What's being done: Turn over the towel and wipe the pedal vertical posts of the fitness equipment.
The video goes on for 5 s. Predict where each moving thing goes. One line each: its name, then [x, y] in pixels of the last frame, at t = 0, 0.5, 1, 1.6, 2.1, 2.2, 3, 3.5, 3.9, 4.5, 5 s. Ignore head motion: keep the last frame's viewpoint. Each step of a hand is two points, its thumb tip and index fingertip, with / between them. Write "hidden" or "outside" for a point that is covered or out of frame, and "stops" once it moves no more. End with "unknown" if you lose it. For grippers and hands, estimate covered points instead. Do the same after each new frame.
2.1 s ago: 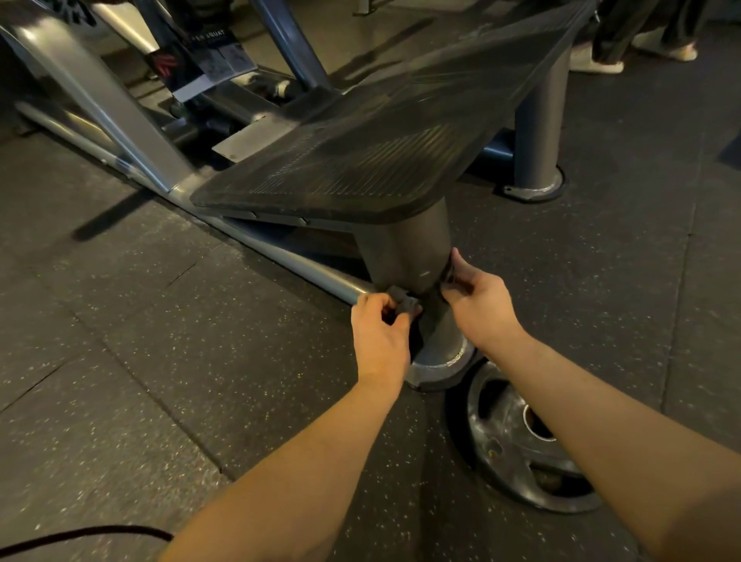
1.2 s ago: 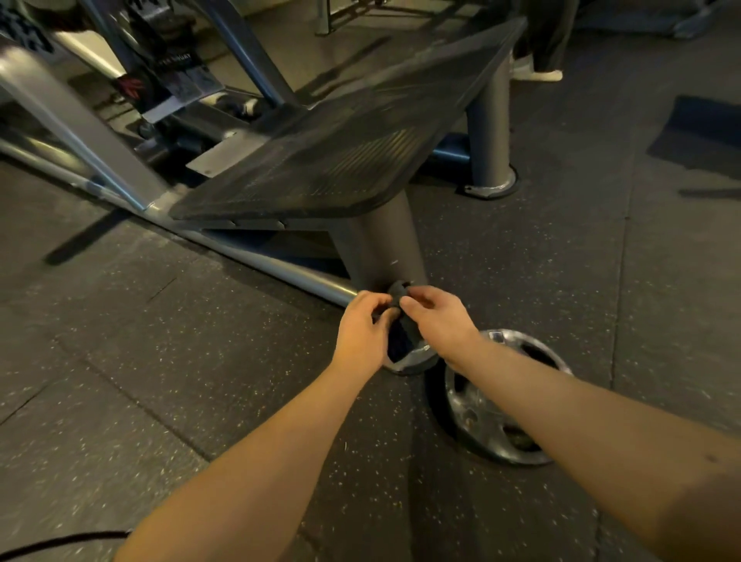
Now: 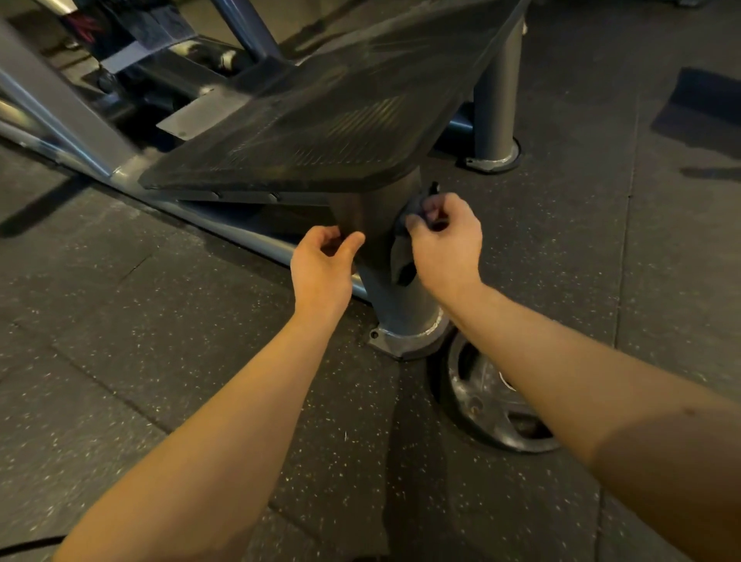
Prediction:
dark gray towel: [405, 243] [396, 259] [415, 217] [411, 263] [388, 240] [391, 266] [398, 315] [389, 293] [390, 292] [391, 294] [390, 286]
left hand: [356, 234]/[345, 227] [357, 234]/[347, 229] [357, 234]/[348, 229] [359, 238]/[349, 233] [360, 239]/[349, 234] [360, 238]/[349, 237] [359, 248]/[350, 248] [362, 257]/[353, 257] [361, 257]/[352, 254] [361, 256]/[351, 256] [363, 261]/[355, 265]
right hand: [412, 219]/[422, 214] [405, 235]/[412, 232] [414, 221]/[422, 209] [416, 251]/[424, 244] [386, 229]/[408, 217] [385, 256]/[405, 249] [396, 304]/[412, 303] [389, 278]/[407, 277] [397, 275]/[413, 276] [392, 281]/[409, 281] [380, 273]/[405, 278]

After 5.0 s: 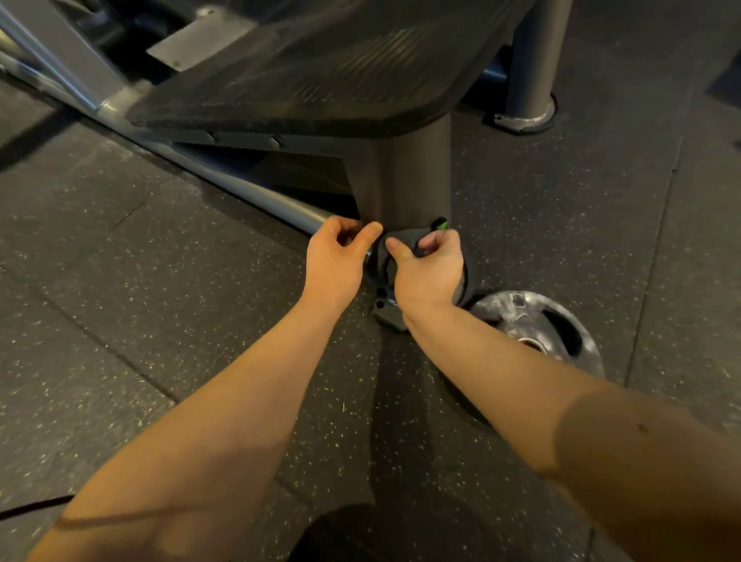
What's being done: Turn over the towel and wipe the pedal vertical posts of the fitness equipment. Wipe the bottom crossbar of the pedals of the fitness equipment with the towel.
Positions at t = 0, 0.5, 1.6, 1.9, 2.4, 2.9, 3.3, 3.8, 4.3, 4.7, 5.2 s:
dark gray towel: [403, 255] [395, 307] [375, 294] [331, 320] [296, 317] [258, 266] [155, 230] [35, 213] [36, 201] [187, 229] [318, 223]
left hand: [374, 224]/[366, 228] [381, 250]/[372, 248] [379, 274]/[377, 281] [323, 300]/[325, 315] [273, 292]/[265, 303] [251, 229]/[247, 236] [145, 218]/[140, 205] [16, 195]/[41, 193] [24, 165]/[31, 177] [181, 197]/[180, 205] [247, 195]/[244, 175]
right hand: [392, 239]/[421, 246] [397, 298]/[427, 301] [388, 289]/[384, 265] [340, 318]/[342, 279] [300, 306]/[304, 289] [267, 261]/[287, 243] [164, 206]/[182, 210] [41, 207]/[61, 189] [51, 189]/[47, 180] [191, 228]/[203, 224] [326, 229]/[336, 215]

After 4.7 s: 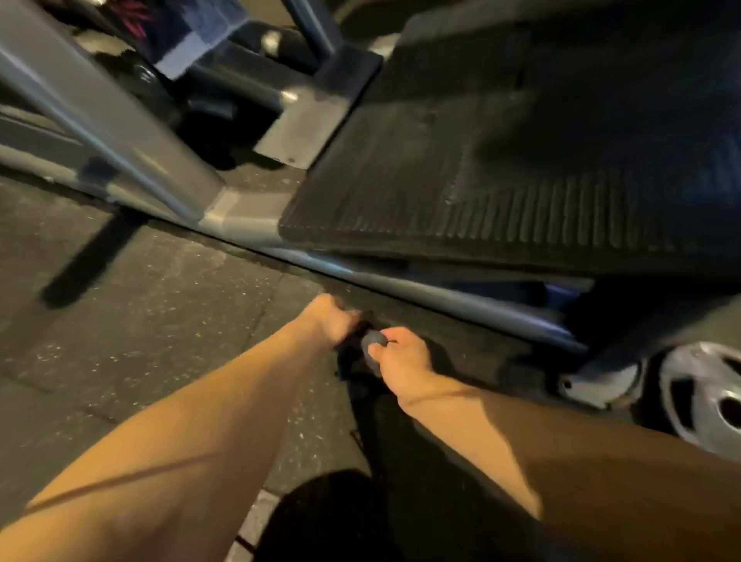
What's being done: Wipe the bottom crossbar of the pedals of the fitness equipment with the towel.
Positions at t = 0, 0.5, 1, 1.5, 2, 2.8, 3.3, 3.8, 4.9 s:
dark gray towel: [364, 350] [544, 333] [478, 320] [456, 293] [472, 283] [407, 293] [392, 313] [357, 271] [508, 382]
left hand: [351, 317]/[348, 324] [428, 303]/[412, 280] [426, 325]/[410, 279] [421, 322]/[409, 278] [409, 318]/[401, 278] [373, 293]/[366, 283] [390, 307]/[393, 307] [365, 280]/[356, 276] [487, 378]/[486, 360]
right hand: [369, 349]/[373, 339] [564, 342]/[568, 323] [488, 326]/[483, 304] [440, 299]/[458, 268] [455, 296]/[465, 275] [410, 310]/[402, 304] [405, 317]/[393, 289] [493, 346]/[511, 305] [534, 409]/[531, 364]

